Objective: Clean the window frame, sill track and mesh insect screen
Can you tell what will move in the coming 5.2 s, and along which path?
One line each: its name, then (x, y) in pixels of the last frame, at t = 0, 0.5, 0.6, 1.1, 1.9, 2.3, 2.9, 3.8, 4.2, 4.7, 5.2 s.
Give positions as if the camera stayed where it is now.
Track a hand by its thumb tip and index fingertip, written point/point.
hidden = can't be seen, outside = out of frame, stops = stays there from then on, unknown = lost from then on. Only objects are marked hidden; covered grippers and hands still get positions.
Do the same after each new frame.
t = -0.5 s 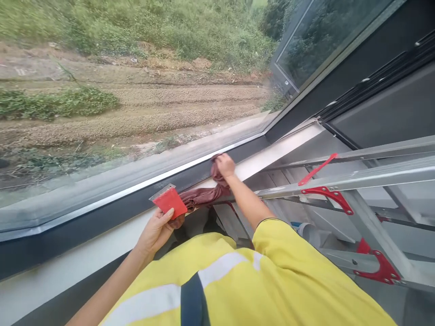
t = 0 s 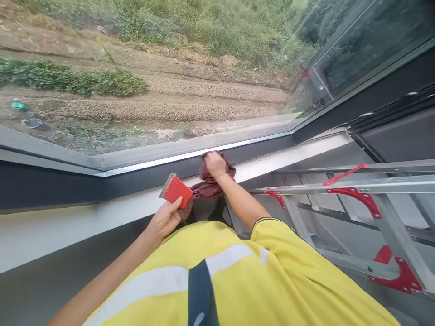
red plastic scraper: (177, 191) (162, 195) (160, 194) (159, 199) (172, 193) (170, 193) (169, 192) (199, 179) (207, 174) (225, 169) (232, 165)
maroon cleaning cloth: (211, 182) (193, 186) (201, 181) (194, 183) (219, 177) (198, 190) (196, 191) (222, 181) (226, 180) (243, 172) (244, 173)
left hand: (184, 198)/(184, 191) (168, 202)/(172, 193) (165, 203)/(169, 194) (165, 205)/(169, 196) (177, 201)/(178, 193) (177, 200)/(177, 191) (173, 200)/(176, 191) (204, 189)/(205, 184) (214, 183)/(212, 180) (232, 177)/(227, 174) (237, 173)/(233, 168)
right hand: (210, 157)/(210, 160) (192, 161)/(193, 163) (207, 157)/(207, 158) (204, 157)/(203, 158) (240, 162)/(236, 163) (208, 169)/(207, 172) (196, 169)/(196, 171) (226, 162)/(224, 164) (229, 162)/(226, 163) (255, 155)/(252, 155) (256, 155)/(252, 157)

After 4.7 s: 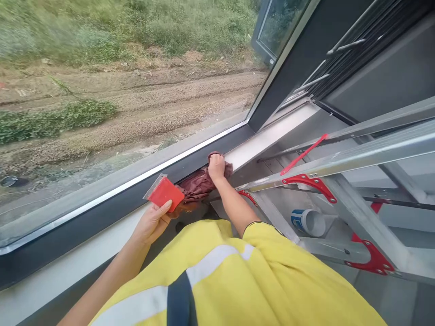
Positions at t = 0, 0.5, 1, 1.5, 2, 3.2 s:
red plastic scraper: (165, 194) (174, 185) (176, 186) (176, 185) (175, 186) (179, 181)
maroon cleaning cloth: (200, 184) (205, 183) (207, 182) (211, 179) (209, 179) (217, 173)
left hand: (173, 202)/(173, 196) (181, 193)/(181, 186) (182, 193)/(182, 185) (180, 194)/(181, 187) (181, 196)/(182, 191) (186, 189)/(185, 185)
right hand: (216, 157)/(214, 158) (219, 156)/(216, 159) (222, 157)/(219, 159) (229, 154)/(226, 156) (227, 155)/(224, 158) (247, 140)/(243, 142)

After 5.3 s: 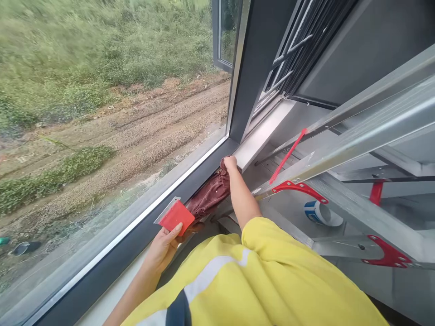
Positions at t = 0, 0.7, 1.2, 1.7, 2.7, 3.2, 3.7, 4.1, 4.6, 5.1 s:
red plastic scraper: (175, 217) (152, 259) outside outside outside outside outside (127, 283) (176, 225) (177, 228)
maroon cleaning cloth: (211, 192) (197, 216) (139, 297) outside outside outside (134, 318) (195, 224) (216, 191) (221, 188)
left hand: (184, 224)/(183, 217) (158, 269)/(164, 253) outside outside outside outside outside (136, 294)/(141, 279) (185, 233)/(184, 227) (181, 233)/(182, 227)
right hand: (225, 160)/(222, 160) (212, 174)/(211, 174) (156, 233)/(163, 226) outside/(106, 325) (66, 320)/(65, 314) (62, 319)/(63, 309) (157, 222)/(152, 216) (205, 173)/(201, 170) (233, 144)/(231, 142) (232, 143)/(231, 138)

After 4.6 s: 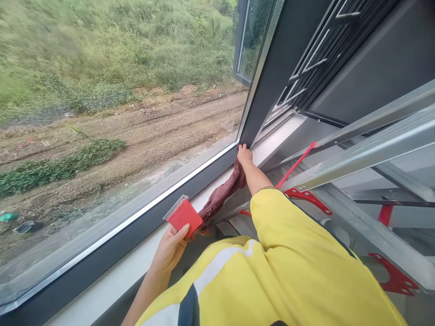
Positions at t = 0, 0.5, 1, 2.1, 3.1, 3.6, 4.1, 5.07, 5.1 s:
red plastic scraper: (184, 217) (184, 220) (182, 216) (182, 216) (184, 216) (178, 223) (180, 221) (174, 227) (174, 227)
maroon cleaning cloth: (223, 193) (228, 190) (227, 186) (226, 188) (229, 189) (214, 199) (216, 196) (206, 201) (212, 197)
left hand: (192, 226)/(190, 221) (188, 225)/(188, 221) (188, 224)/(189, 218) (188, 224)/(187, 219) (188, 222)/(189, 218) (182, 230)/(185, 225) (185, 229)/(187, 223) (177, 235)/(182, 228) (178, 234)/(182, 228)
right hand: (244, 151)/(242, 149) (243, 150)/(242, 145) (241, 150)/(240, 149) (246, 154)/(245, 153) (255, 156)/(254, 159) (200, 180)/(198, 179) (201, 178)/(199, 178) unknown

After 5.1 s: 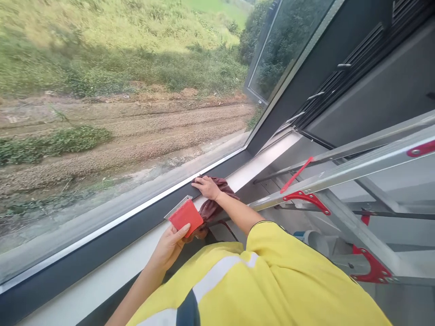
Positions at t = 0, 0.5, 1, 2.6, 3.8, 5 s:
red plastic scraper: (185, 217) (206, 198) (215, 194) (150, 256) outside outside
maroon cleaning cloth: (217, 195) (229, 186) (252, 180) (243, 178) (117, 280) (178, 226)
left hand: (191, 224)/(190, 220) (212, 205)/(209, 203) (219, 203)/(220, 201) (156, 262)/(156, 248) outside outside
right hand: (202, 184)/(196, 183) (244, 157)/(243, 152) (276, 162)/(276, 156) (235, 168)/(235, 168) (59, 290)/(63, 280) (184, 209)/(185, 208)

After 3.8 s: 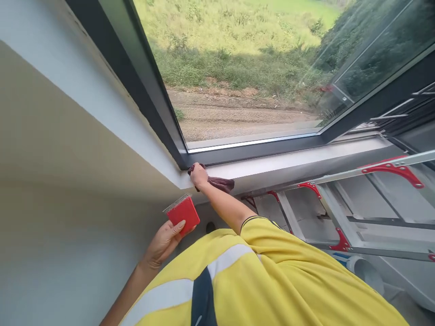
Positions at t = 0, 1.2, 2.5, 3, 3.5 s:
red plastic scraper: (182, 215) (195, 199) (234, 181) (260, 169) (261, 168)
maroon cleaning cloth: (215, 182) (254, 169) hidden (315, 155) hidden
left hand: (186, 220)/(188, 216) (199, 203)/(200, 201) (242, 184)/(232, 181) (268, 172)/(255, 170) (267, 169)/(259, 170)
right hand: (195, 170)/(195, 167) (262, 158)/(261, 159) unknown

